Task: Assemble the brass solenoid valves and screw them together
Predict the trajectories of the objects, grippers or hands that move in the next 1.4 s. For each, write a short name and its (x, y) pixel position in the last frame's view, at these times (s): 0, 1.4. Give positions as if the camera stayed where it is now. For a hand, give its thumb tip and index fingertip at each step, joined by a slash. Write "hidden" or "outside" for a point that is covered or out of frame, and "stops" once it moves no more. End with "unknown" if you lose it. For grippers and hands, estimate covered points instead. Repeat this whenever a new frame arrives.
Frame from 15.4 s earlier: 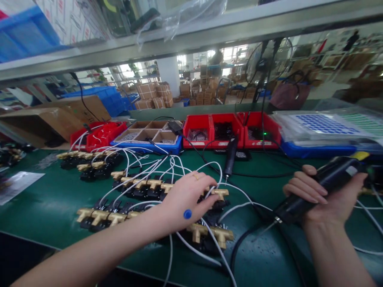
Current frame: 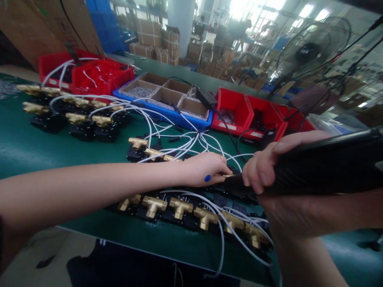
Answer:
left hand: (223, 179)/(228, 186) (221, 180)/(225, 174)

